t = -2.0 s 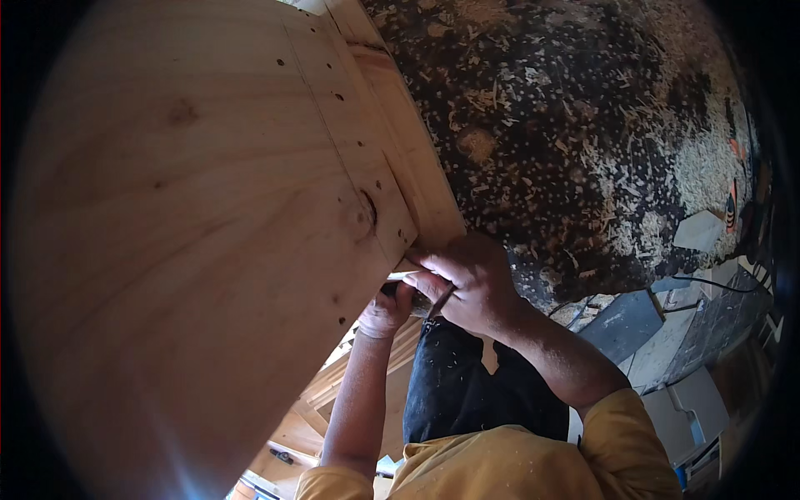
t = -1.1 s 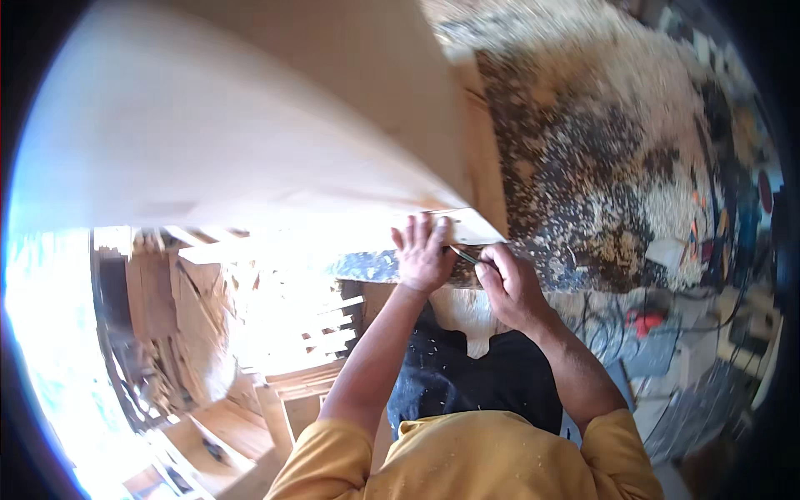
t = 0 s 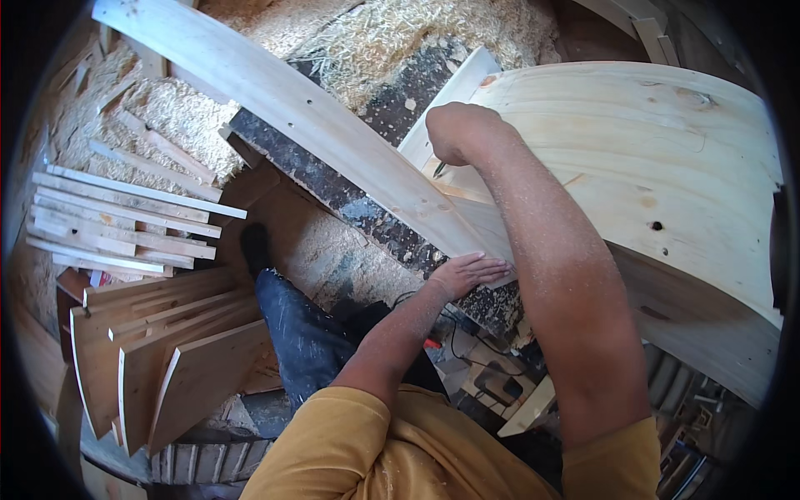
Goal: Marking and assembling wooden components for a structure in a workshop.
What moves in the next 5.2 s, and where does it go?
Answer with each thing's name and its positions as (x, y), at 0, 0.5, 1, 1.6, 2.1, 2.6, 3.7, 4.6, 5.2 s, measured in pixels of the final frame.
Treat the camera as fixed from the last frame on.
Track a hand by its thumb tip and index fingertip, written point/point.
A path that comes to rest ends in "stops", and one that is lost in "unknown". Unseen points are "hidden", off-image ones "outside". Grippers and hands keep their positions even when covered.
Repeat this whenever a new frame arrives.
long pale wooden plank: (331, 134) (334, 146) (347, 135) (376, 154) (363, 155) (362, 156) (355, 145) (376, 140) (369, 141)
dark marking pen: (441, 167) (440, 179) (458, 179) hidden hidden hidden hidden hidden hidden
left hand: (476, 275)/(498, 267) (476, 282)/(490, 271) (478, 276)/(506, 270) (473, 272)/(501, 266) (470, 274)/(496, 260) (468, 270)/(496, 260) (473, 279)/(502, 268) (467, 289)/(457, 251) (495, 265)/(458, 262)
right hand: (459, 151)/(447, 144) (442, 155)/(452, 160) (477, 151)/(456, 160) (513, 312)/(514, 317) (499, 287)/(495, 287) (514, 302)/(512, 302) (483, 276)/(487, 264) (489, 274)/(491, 266) (482, 267)/(484, 266)

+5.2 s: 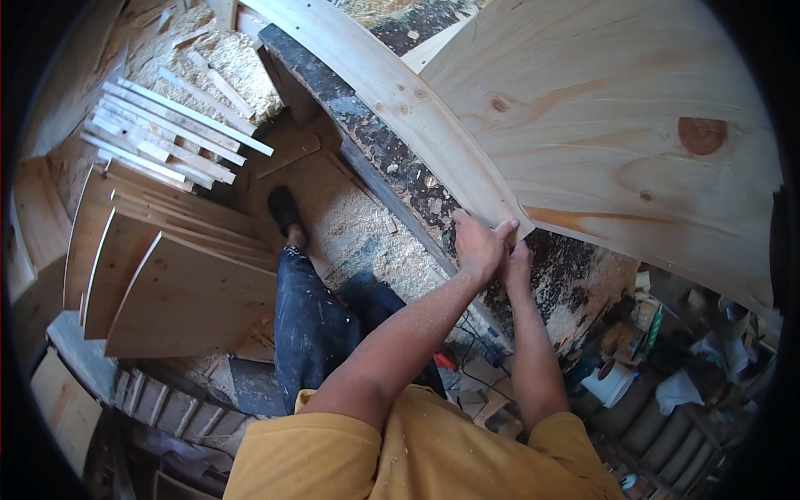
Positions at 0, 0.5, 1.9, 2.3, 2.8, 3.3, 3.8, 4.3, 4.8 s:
long pale wooden plank: (381, 77) (392, 78) (402, 68) (432, 76) (434, 80) (436, 81) (436, 82) (439, 81) (399, 74)
dark marking pen: hidden hidden (468, 149) (355, 63) (357, 66) (360, 66) (359, 66) (356, 66) (379, 26)
left hand: (508, 223)/(466, 217) (523, 232)/(467, 218) (512, 242)/(478, 203) stops
right hand: (497, 236)/(503, 243) (505, 245)/(505, 244) (435, 106)/(453, 129) (354, 77)/(357, 77) (357, 79)/(357, 79) (359, 78)/(359, 79) (359, 78)/(358, 79) (349, 75)/(358, 73) (365, 50)/(385, 49)

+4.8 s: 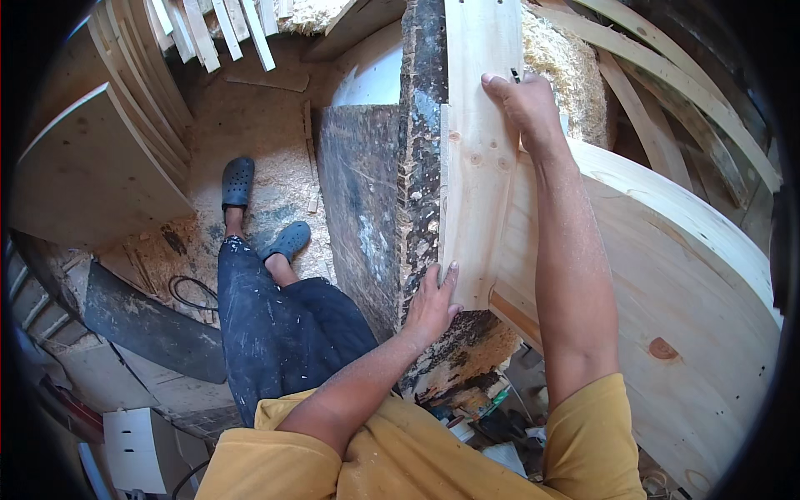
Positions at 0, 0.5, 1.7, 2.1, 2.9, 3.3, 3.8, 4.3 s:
long pale wooden plank: (481, 119) (421, 84) hidden (476, 376) (561, 471) outside (439, 168) (473, 96)
dark marking pen: (515, 76) (502, 121) (335, 467) hidden hidden (384, 434) (429, 348) (442, 297)
left hand: (456, 308)/(452, 263) (407, 207)/(400, 191) (124, 497)/(138, 454) (318, 451)/(319, 424) outside/(455, 474) outside/(561, 465) unknown
right hand: (487, 82)/(494, 93) (457, 106)/(441, 107) (322, 477)/(340, 461) outside outside (370, 437)/(387, 426) (415, 344)/(425, 334) (448, 287)/(452, 289)

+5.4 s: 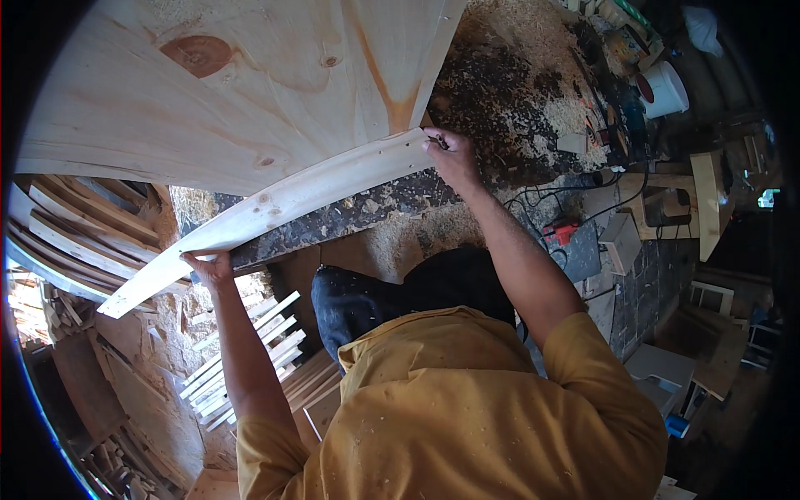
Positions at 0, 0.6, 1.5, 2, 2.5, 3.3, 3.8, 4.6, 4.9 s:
dark marking pen: (438, 141) (448, 140) (445, 140) (445, 138) (445, 136) (453, 135) stops
left hand: (177, 255)/(188, 235) (189, 244)/(202, 237) (197, 241)/(206, 242) (197, 242)/(207, 241) (197, 241)/(207, 242) (213, 241)/(219, 236) (224, 238)/(225, 234) (215, 230)/(225, 221) (213, 230)/(221, 222)
right hand: (426, 144)/(423, 131) (433, 143)/(431, 132) (430, 143)/(428, 130) (427, 137)/(426, 129) (427, 135)/(425, 126) (432, 131)/(432, 124) (436, 128)/(436, 122) (432, 134)/(435, 121) (430, 135)/(434, 122)

